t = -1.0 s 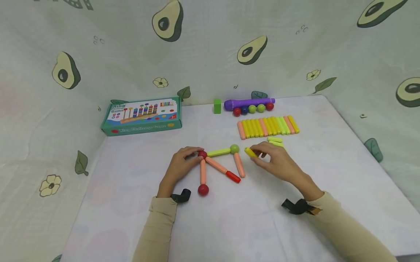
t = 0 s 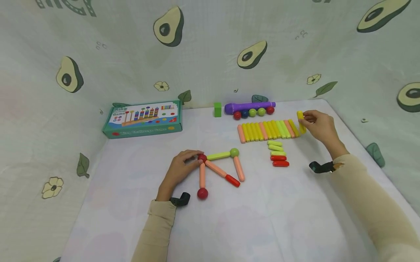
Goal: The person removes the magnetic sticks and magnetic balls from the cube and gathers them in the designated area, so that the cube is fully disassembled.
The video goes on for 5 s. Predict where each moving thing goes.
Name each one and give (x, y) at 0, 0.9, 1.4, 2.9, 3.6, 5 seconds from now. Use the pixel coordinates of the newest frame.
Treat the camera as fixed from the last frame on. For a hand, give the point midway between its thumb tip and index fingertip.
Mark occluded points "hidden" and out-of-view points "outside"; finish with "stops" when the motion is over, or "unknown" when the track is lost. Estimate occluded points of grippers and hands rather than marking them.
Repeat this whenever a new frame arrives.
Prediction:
short red magnetic stick: (233, 180) (233, 180) (233, 180) (239, 180) (277, 170) (283, 167)
right hand: (305, 117) (303, 122) (276, 134) (239, 184) (278, 173) (234, 187)

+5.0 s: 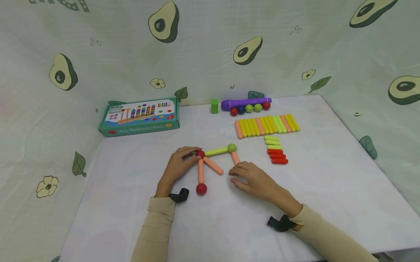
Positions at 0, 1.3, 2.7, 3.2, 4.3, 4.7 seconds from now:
red magnetic ball: (201, 189) (207, 189) (273, 111) (277, 106) (271, 107) (271, 107)
right hand: (232, 182) (205, 193) (276, 111) (279, 106) (248, 141) (237, 160)

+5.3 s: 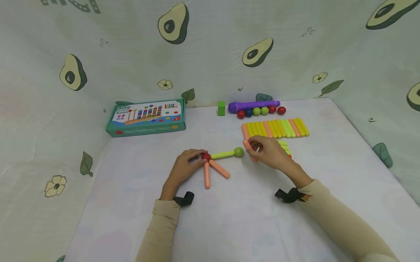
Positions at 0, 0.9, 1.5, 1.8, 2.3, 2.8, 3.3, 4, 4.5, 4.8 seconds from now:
long pink magnetic stick: (250, 150) (239, 130) stops
green magnetic ball: (239, 152) (239, 152) (239, 152) (237, 151) (240, 154) (251, 137) (240, 113) (234, 113) stops
right hand: (249, 149) (240, 123) (240, 129) (237, 150) (237, 157) (250, 139) (241, 113) (236, 112) (228, 145) (226, 159)

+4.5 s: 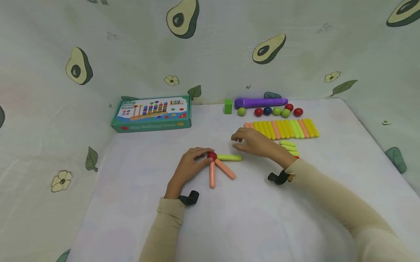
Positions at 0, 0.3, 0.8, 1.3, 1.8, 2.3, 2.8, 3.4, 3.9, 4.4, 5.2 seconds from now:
red magnetic ball: (298, 112) (298, 112) (298, 112) (298, 112) (298, 112) (298, 112) (298, 112) (314, 115) (304, 116) stops
long lime magnetic stick: (229, 157) (229, 158) (229, 157) (242, 146) (252, 132) (242, 130) (244, 133) stops
right hand: (235, 144) (233, 159) (233, 161) (245, 149) (254, 135) (243, 133) (276, 126) (322, 127) (319, 126) (292, 130) (230, 168)

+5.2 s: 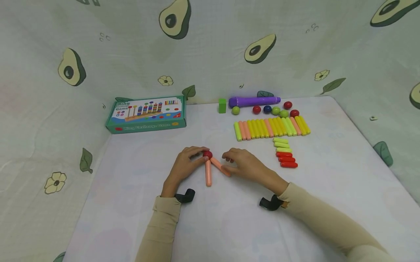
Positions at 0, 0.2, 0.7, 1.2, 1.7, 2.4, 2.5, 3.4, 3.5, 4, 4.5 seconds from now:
long pink magnetic stick: (220, 167) (220, 166) (231, 156) (268, 134) (298, 125) (312, 123) (312, 123) (315, 126) stops
long pink magnetic stick: (208, 173) (208, 173) (208, 173) (208, 173) (208, 173) (208, 173) (208, 173) (208, 173) (208, 173) (214, 172) (215, 168)
right hand: (224, 165) (221, 170) (234, 160) (272, 136) (305, 127) (318, 124) (317, 125) (277, 138) (267, 142) (227, 166) (219, 175)

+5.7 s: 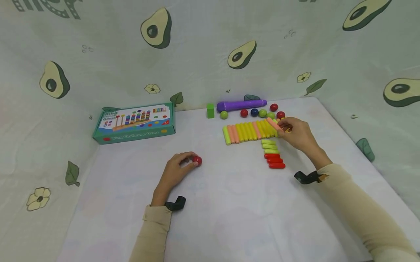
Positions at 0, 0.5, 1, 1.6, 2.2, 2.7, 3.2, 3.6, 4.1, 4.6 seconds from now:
long pink magnetic stick: (274, 125) (292, 121) (298, 120) (300, 125) stops
red magnetic ball: (197, 161) (197, 161) (197, 161) (197, 161) (198, 158) (219, 162) (219, 156) (238, 125) (240, 114) (235, 112)
left hand: (197, 161) (197, 161) (197, 161) (197, 161) (198, 158) (218, 162) (217, 162) (213, 162) stops
right hand: (281, 129) (299, 125) (305, 124) (306, 127) (287, 125) (224, 164) (222, 159) (240, 126) (241, 114) (236, 113)

